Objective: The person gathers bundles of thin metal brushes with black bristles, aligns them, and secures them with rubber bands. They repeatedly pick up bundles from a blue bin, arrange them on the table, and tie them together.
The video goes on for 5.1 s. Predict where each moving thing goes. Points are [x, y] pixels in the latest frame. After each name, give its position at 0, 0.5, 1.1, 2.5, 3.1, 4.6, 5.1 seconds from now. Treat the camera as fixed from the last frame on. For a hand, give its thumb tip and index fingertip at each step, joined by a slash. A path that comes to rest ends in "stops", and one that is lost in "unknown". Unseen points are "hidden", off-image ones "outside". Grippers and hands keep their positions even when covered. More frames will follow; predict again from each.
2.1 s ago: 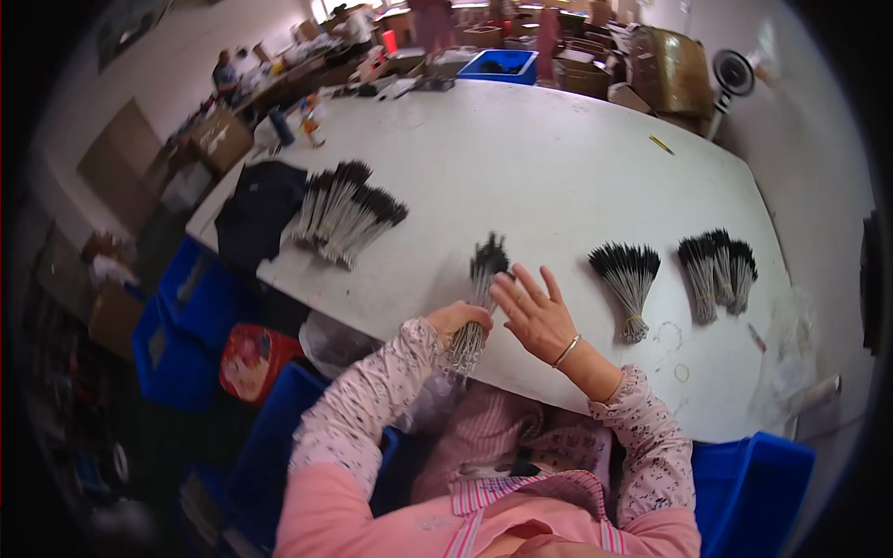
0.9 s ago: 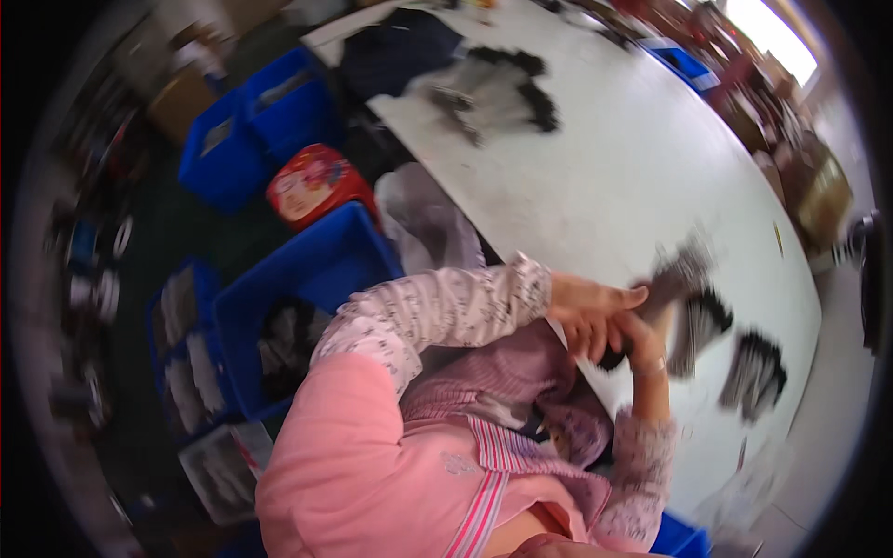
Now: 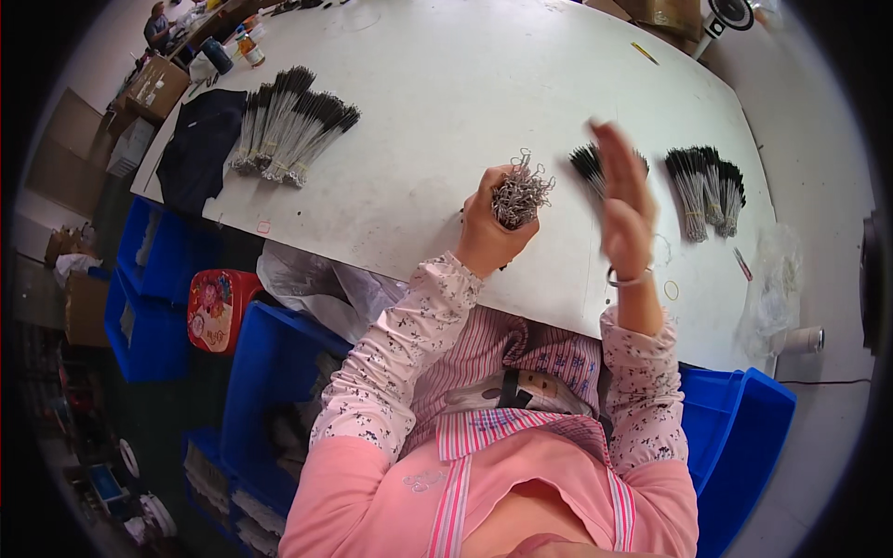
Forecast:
large bundle of black-bristled wire brushes: [513, 202] [479, 221] [490, 231] [475, 200] [460, 201] [502, 225] [489, 183]
single thin wire brush: hidden hidden hidden [522, 199] [515, 173] [536, 258] [518, 233]
left hand: [535, 209]/[517, 178] [554, 208]/[527, 167] [524, 192]/[511, 168] [486, 171]/[479, 159] [476, 174]/[467, 158] [538, 276]/[530, 270] [512, 194]/[501, 188]
right hand: [607, 195]/[609, 125] [482, 195]/[472, 147] [446, 166]/[472, 163] [467, 115]/[455, 97] [508, 183]/[501, 175] [512, 224]/[535, 192] [526, 178]/[541, 159]

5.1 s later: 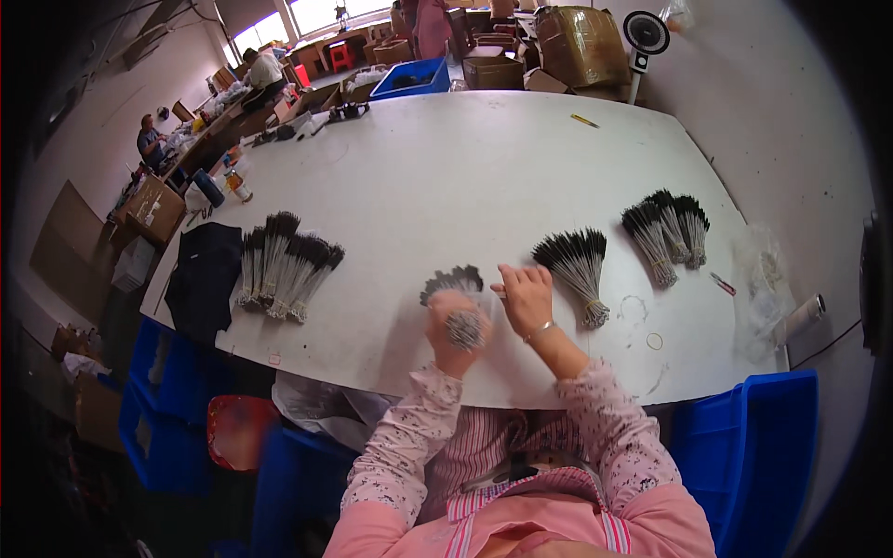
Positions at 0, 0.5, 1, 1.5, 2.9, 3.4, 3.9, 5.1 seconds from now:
large bundle of black-bristled wire brushes: [458, 304] [418, 316] [457, 337] [460, 322] [408, 340] [369, 347] [420, 340] [390, 327]
small bunch of black-bristled wire brushes: hidden hidden hidden hidden [496, 313] [504, 284] [494, 295] [497, 304]
single thin wire brush: [495, 339] [480, 323] [470, 315] stops
left hand: [480, 308]/[467, 306] [435, 313]/[416, 309] [487, 385]/[483, 364] [463, 356]/[440, 310] [453, 362]/[452, 350] [421, 360]/[410, 349] [456, 384]/[454, 369] [409, 356]/[405, 351]
right hand: [494, 287]/[503, 266] [491, 316]/[475, 291] [465, 307]/[435, 335] [455, 321]/[445, 317] [474, 325]/[483, 323] [503, 308]/[522, 276] [488, 315]/[510, 278] [410, 323]/[418, 321]

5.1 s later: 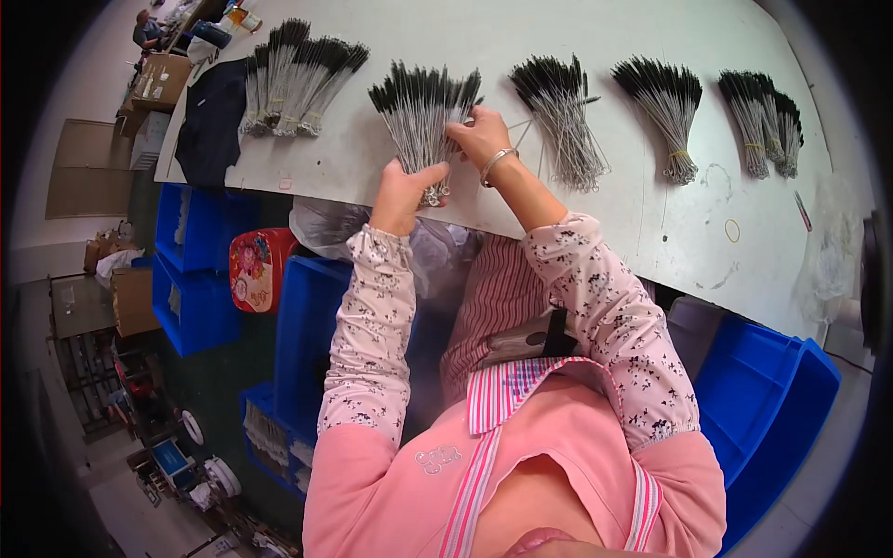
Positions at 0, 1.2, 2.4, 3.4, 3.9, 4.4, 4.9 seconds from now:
large bundle of black-bristled wire brushes: [423, 133] [422, 122] [506, 92] [504, 161] [531, 127] [546, 118] [547, 137]
left hand: [444, 169]/[439, 162] [453, 170]/[456, 160] [485, 148]/[472, 127] [480, 209]/[488, 187] [560, 152]/[537, 93] [573, 100]/[567, 92] [612, 126]/[592, 99]
right hand: [449, 128]/[460, 127] [557, 124]/[595, 114] [498, 120]/[506, 143] [497, 192]/[487, 149] [513, 129]/[535, 98] [616, 134]/[612, 89] [534, 85]/[526, 79]

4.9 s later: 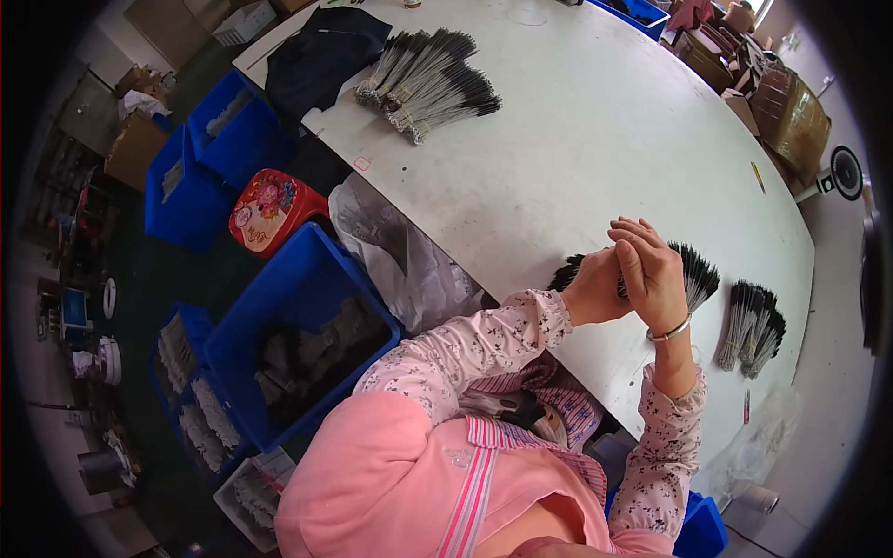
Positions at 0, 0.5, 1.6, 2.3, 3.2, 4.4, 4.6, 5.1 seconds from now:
large bundle of black-bristled wire brushes: [600, 276] [593, 273] [615, 341] [576, 317] [605, 286] [612, 320] [612, 342] [589, 343]
left hand: [643, 290]/[642, 264] [650, 274]/[643, 255] [623, 405]/[647, 400] [569, 368]/[591, 385] [625, 301]/[635, 276] [598, 339]/[640, 292] [578, 369]/[619, 331] [590, 362]/[599, 345]
right hand: [621, 243]/[615, 232] [634, 227]/[621, 220] [681, 283]/[646, 270] [566, 323]/[550, 301] [655, 303]/[669, 285] [632, 286]/[643, 291] [650, 297]/[662, 304] [661, 347]/[674, 338]

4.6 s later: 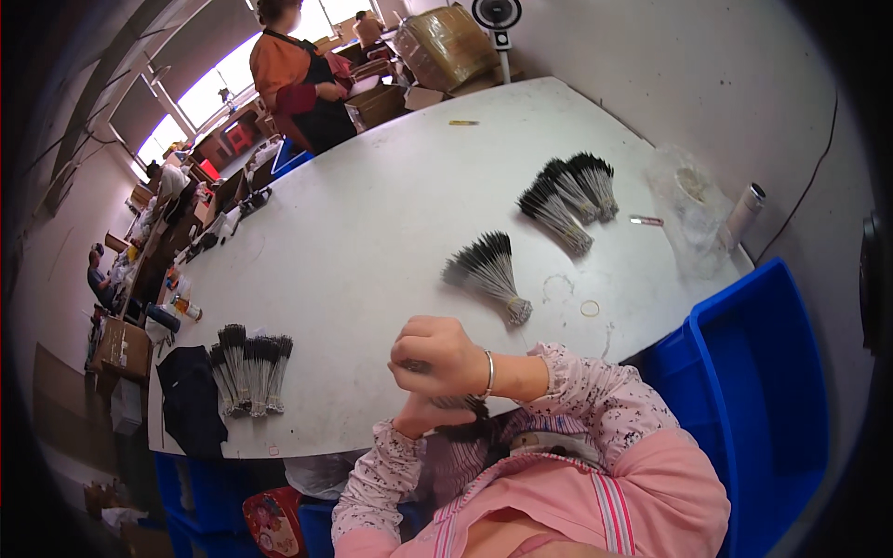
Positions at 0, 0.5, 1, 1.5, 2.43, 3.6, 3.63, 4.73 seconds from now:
large bundle of black-bristled wire brushes: [444, 393] [449, 403] [462, 393] [480, 397] [475, 401] [464, 385] [465, 383] [441, 356]
yellow rubber band: [589, 307] [589, 307] [569, 322] [507, 369] [497, 358] [487, 337] [487, 339] [430, 338]
left hand: [469, 419]/[467, 368] [469, 407]/[464, 392] [483, 396]/[481, 364] [498, 414]/[501, 386] [497, 425]/[488, 387] [481, 387]/[465, 372] [487, 388]/[471, 373] [467, 353]/[446, 338]
right hand: [401, 364]/[406, 359] [495, 340]/[496, 322] [569, 323]/[567, 323] [512, 346]/[508, 336] [510, 391]/[476, 313] [487, 328]/[477, 302] [475, 332]/[469, 306] [469, 346]/[466, 330]

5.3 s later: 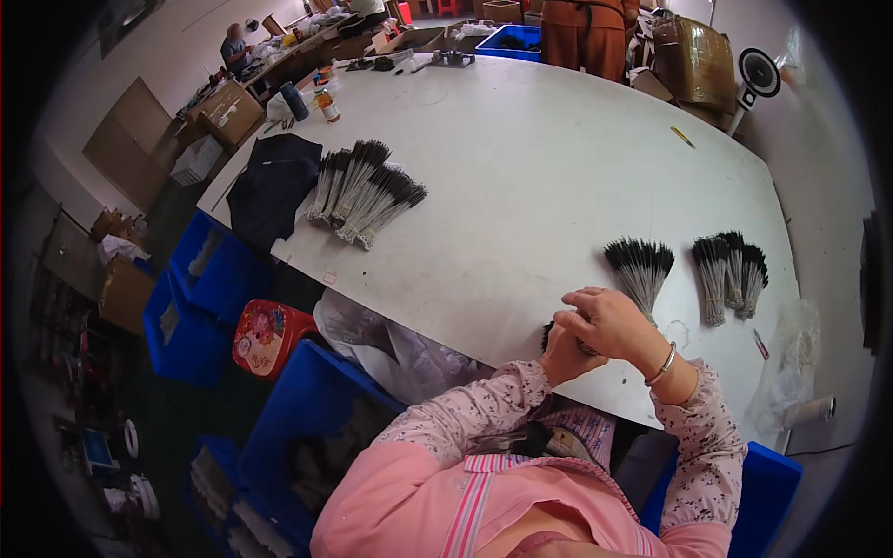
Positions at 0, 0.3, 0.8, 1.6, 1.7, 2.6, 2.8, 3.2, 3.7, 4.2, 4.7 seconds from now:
large bundle of black-bristled wire brushes: [569, 335] [570, 326] [557, 327] [702, 376] [731, 369] [737, 376] stops
left hand: [603, 350]/[598, 316] [595, 329]/[589, 304] [577, 318]/[571, 292] [623, 387]/[641, 327] [601, 384]/[611, 327] [502, 387]/[503, 374] [498, 389]/[499, 376] [491, 383]/[491, 375] [502, 389]/[502, 378] [487, 390]/[484, 380] [411, 429]/[408, 427]
right hand: [559, 320]/[566, 304] [537, 279]/[559, 283] [533, 295]/[557, 296] [727, 398]/[726, 393] [751, 380]/[751, 376] [656, 378]/[669, 369] [752, 342]/[767, 336] [791, 334]/[800, 337] [766, 320]/[767, 322] [806, 331]/[804, 332] [781, 240]/[784, 239]

